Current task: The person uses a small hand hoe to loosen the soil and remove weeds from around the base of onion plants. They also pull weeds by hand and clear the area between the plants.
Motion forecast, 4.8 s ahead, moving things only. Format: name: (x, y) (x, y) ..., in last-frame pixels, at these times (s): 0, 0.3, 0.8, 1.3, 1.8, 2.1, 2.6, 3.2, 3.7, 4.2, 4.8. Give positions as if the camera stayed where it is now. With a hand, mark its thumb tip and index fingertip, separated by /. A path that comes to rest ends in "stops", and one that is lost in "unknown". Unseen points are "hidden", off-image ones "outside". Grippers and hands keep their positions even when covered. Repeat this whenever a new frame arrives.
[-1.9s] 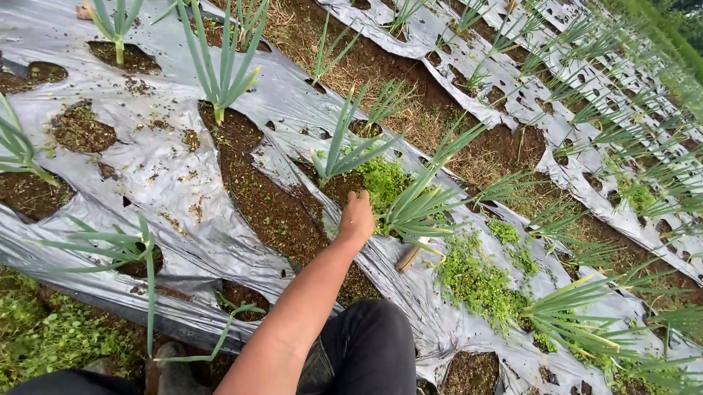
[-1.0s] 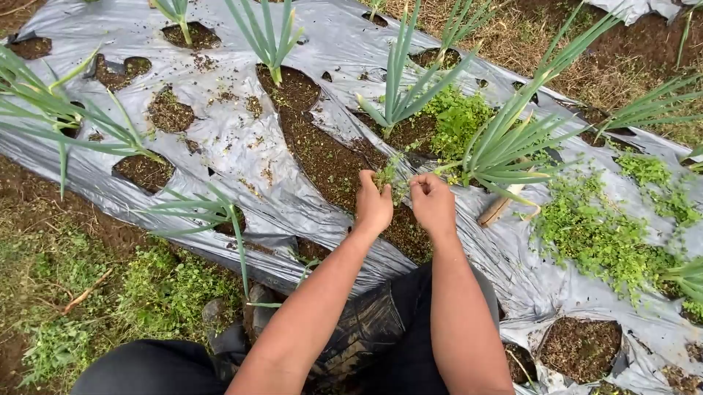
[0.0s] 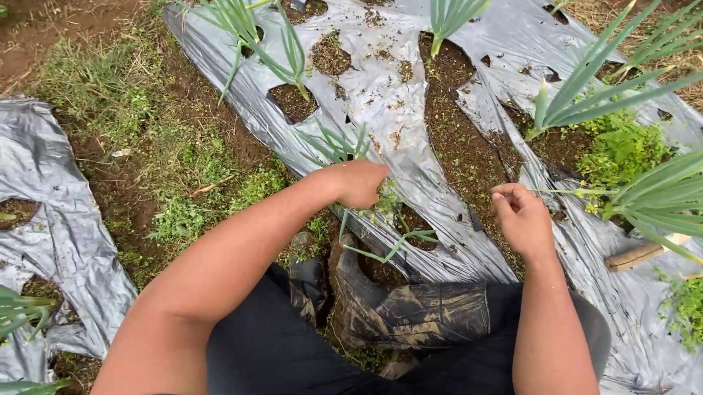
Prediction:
left hand: (375, 198)/(383, 185) (317, 205)/(312, 192) (510, 217)/(508, 210) (575, 209)/(580, 206) (583, 216)/(582, 214) (575, 210)/(576, 210) (583, 212)/(582, 210) (587, 202)/(580, 198) (567, 154)/(563, 153) (580, 177)/(582, 173) (590, 189)/(594, 188)
right hand: (499, 201)/(492, 196) (496, 199)/(489, 190) (559, 192)/(558, 197) (582, 227)/(582, 226) (610, 217)/(597, 228) (607, 222)/(600, 223) (605, 214)/(602, 215) (593, 214)/(593, 215) (603, 214)/(604, 210) (596, 197)/(606, 183) (602, 214)/(592, 226)

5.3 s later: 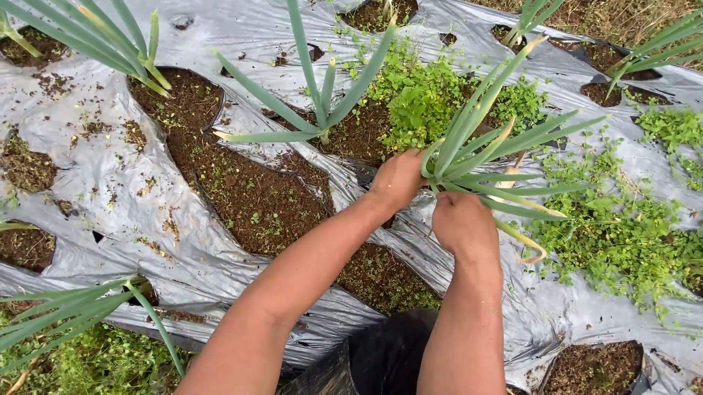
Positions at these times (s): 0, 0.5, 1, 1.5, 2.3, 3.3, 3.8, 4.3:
left hand: (428, 186)/(424, 165) (385, 139)/(388, 143) (413, 161)/(402, 142) (394, 134)/(387, 146) (397, 142)/(394, 144) (408, 130)/(405, 127) (391, 116)/(385, 120) (416, 130)/(410, 127)
right hand: (446, 201)/(435, 200) (437, 206)/(425, 209) (381, 199)/(385, 190) (381, 199)/(384, 184) (386, 190)/(389, 177) (354, 171)/(383, 149) (351, 178)/(380, 148) (351, 182)/(375, 151)

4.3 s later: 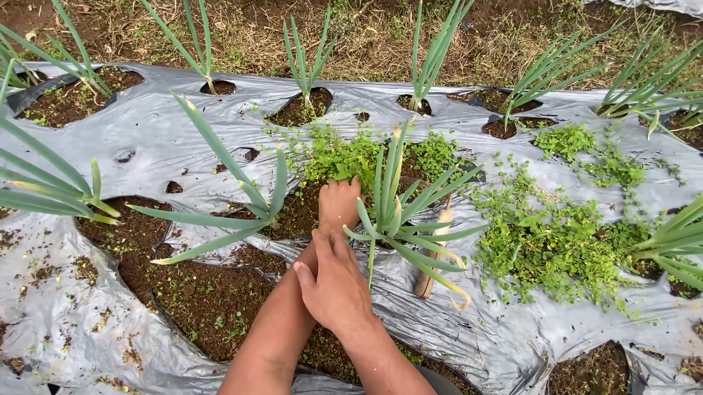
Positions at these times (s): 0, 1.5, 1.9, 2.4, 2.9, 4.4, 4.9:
left hand: (359, 195)/(353, 193) (331, 199)/(328, 207) (352, 207)/(346, 209) (327, 199)/(322, 194) (347, 197)/(361, 197) (344, 217)/(341, 214) (337, 217)/(328, 211)
right hand: (299, 265)/(317, 229) (284, 281)/(296, 245) stops

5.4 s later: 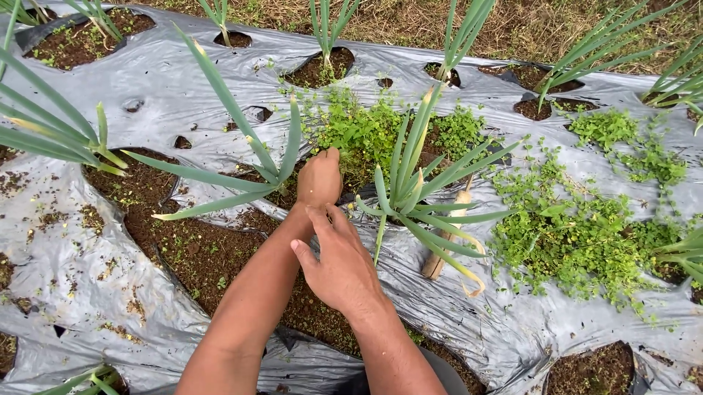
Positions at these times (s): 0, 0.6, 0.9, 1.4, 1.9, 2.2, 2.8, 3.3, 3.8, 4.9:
small hand hoe with wooden handle: (454, 217) (454, 217) (454, 217) (454, 217) (454, 217) (454, 217) (454, 217) (454, 217) (450, 220) (604, 251)
handful of broad-leaved weeds: (354, 133) (354, 133) (354, 133) (354, 133) (338, 148) (307, 224) hidden outside hidden hidden
left hand: (335, 165)/(334, 164) (347, 185)/(332, 177) (336, 162)/(330, 156) (355, 197)/(356, 184) (329, 176)/(331, 166) (308, 234)/(308, 194) outside outside outside (288, 335)/(291, 324)
right hand: (299, 242)/(313, 209) (303, 241)/(317, 213) (302, 240)/(317, 212) (310, 236)/(329, 216) (313, 235)/(329, 212) (321, 234)/(333, 212) outside outside (422, 270)/(452, 259) (494, 325)/(503, 329)

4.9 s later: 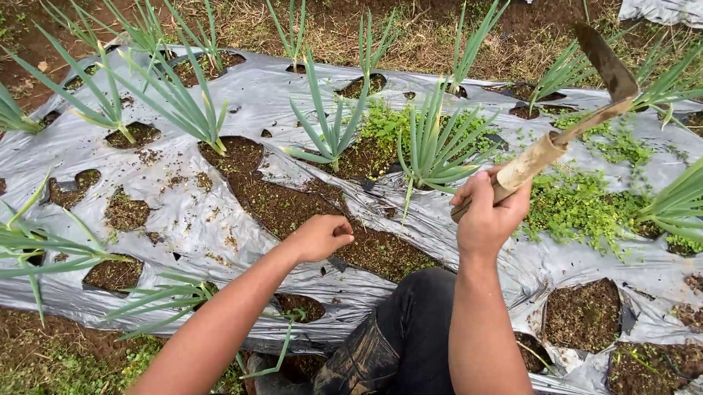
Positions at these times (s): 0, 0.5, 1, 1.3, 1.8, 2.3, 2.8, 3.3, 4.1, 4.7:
small hand hoe with wooden handle: (544, 151) (385, 208) (389, 206) (389, 203) (394, 199) (393, 199) (397, 197) (388, 199) (328, 232) (332, 232)
left hand: (350, 239)/(350, 238) (379, 215)/(380, 216) (409, 191)/(405, 175) (400, 166)/(398, 169) (401, 179)/(401, 179) (405, 183)/(400, 187) (402, 180)/(397, 191) (395, 167)/(399, 179) (274, 250)/(277, 252) (236, 294)/(239, 290)
right hand: (477, 174)/(482, 176) (399, 231)/(399, 213) (401, 224)/(403, 213) (398, 220)/(402, 209) (391, 220)/(401, 217) (385, 219)/(395, 221) (391, 219)/(399, 221) (381, 224)/(394, 224) (330, 260)/(346, 260) (324, 260)/(337, 263)

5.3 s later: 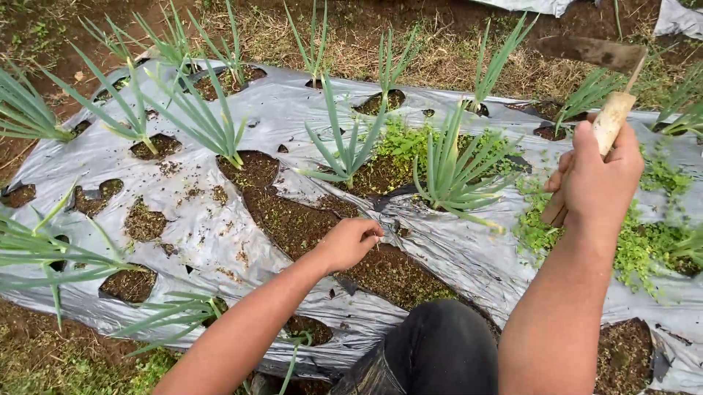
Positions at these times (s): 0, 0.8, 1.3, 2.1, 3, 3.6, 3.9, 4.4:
small hand hoe with wooden handle: (615, 112) (489, 166) (465, 135) (464, 130) (461, 139) (461, 136) (447, 133) (439, 140)
clump of small-leaved green weeds: (408, 140) (403, 136) (405, 141) (416, 138) (427, 141) (429, 147) (426, 149) (422, 152)
left hand: (376, 239)/(382, 238) (434, 169)/(424, 135) (427, 157)/(419, 144) (411, 136)/(393, 123) (426, 147)/(416, 136) (412, 156)/(415, 144) (410, 168)/(414, 157) (408, 167)/(413, 156)
right hand: (577, 133)/(579, 136) (485, 182)/(491, 179) (461, 152)/(462, 138) (464, 148)/(464, 133) (459, 154)/(466, 146) (460, 153)/(469, 143) (449, 151)/(455, 139) (447, 159)/(443, 155)

